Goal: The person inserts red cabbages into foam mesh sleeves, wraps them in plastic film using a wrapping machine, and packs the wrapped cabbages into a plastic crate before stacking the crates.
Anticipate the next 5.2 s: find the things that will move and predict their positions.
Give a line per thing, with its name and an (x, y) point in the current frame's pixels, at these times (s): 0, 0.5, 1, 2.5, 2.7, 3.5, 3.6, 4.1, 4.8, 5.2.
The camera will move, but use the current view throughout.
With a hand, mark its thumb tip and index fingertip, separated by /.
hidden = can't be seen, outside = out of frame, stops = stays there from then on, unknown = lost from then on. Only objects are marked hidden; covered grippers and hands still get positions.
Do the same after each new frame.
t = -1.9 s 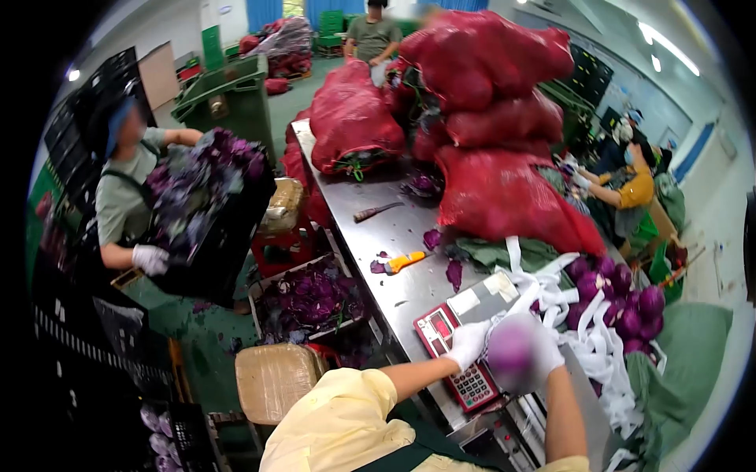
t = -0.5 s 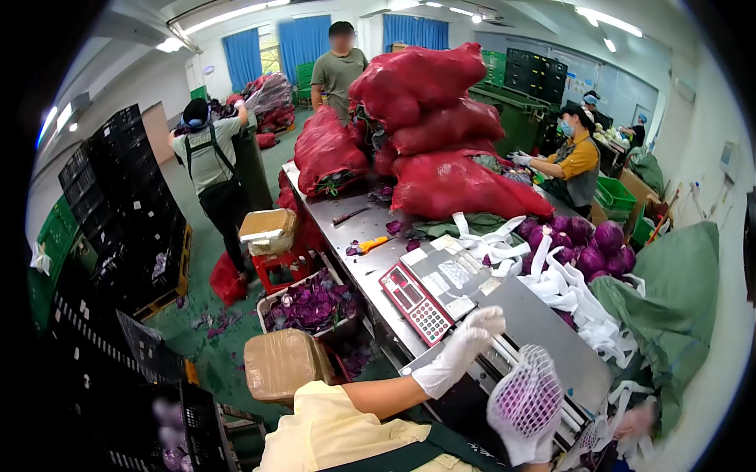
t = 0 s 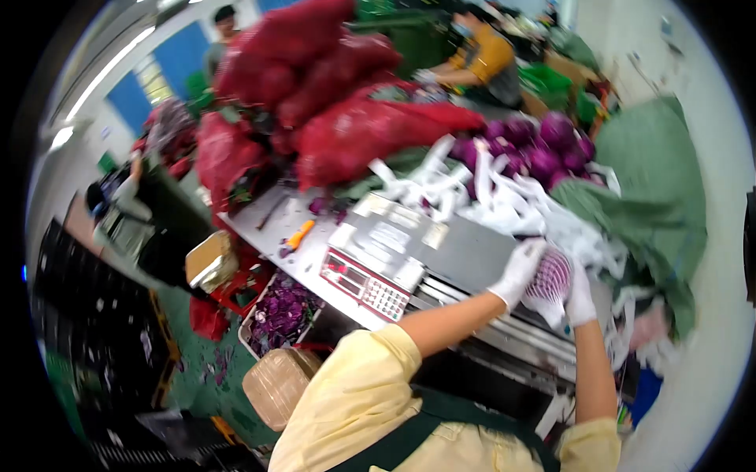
red cabbage in white foam mesh: (546, 276) (537, 276) (524, 264) (497, 389) (487, 401) (474, 426) (468, 428) (427, 466) outside hidden
sheet of clear plastic film: hidden hidden (506, 311) (481, 367) (470, 382) (472, 422) (470, 422) (427, 461) outside hidden
left hand: (535, 228)/(542, 232) (522, 245)/(520, 234) (434, 298)/(463, 306) (486, 370)/(501, 393) (435, 396)/(431, 397) (463, 418)/(455, 421) (475, 415)/(469, 416) (448, 387)/(459, 416) (544, 470)/outside (553, 444)/(568, 436)
right hand: (564, 235)/(553, 231) (558, 246)/(547, 244) (578, 349)/(567, 342) (522, 410)/(515, 398) (529, 416)/(519, 410) (507, 411)/(500, 406) (488, 400)/(480, 391) (499, 419)/(487, 408) outside outside

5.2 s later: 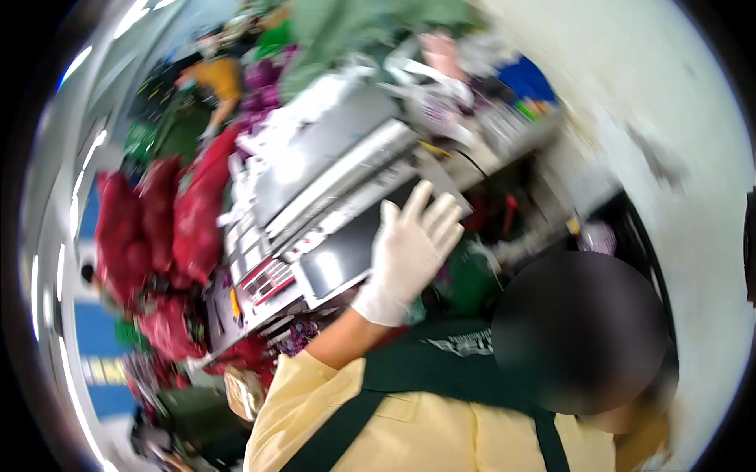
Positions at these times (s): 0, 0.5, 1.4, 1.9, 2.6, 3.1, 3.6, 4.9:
red cabbage: hidden hidden (296, 147) (294, 139) (248, 199) (262, 226) stops
white foam mesh sleeve: hidden hidden (273, 146) (286, 98) (295, 121) (291, 186) (293, 214) (254, 220)
left hand: (405, 208)/(445, 194) (261, 237)/(288, 189) (281, 150)/(278, 150) (289, 134)/(273, 147) (233, 202)/(231, 195) (253, 223)/(236, 212) (258, 206)/(259, 197) (240, 243)/(243, 246)
right hand: (655, 358)/(663, 365) (311, 281)/(312, 278) (273, 154)/(280, 147) (288, 94)/(289, 95) (293, 127)/(295, 138) (291, 184)/(295, 185) (298, 209)/(305, 216) (253, 199)/(260, 201)

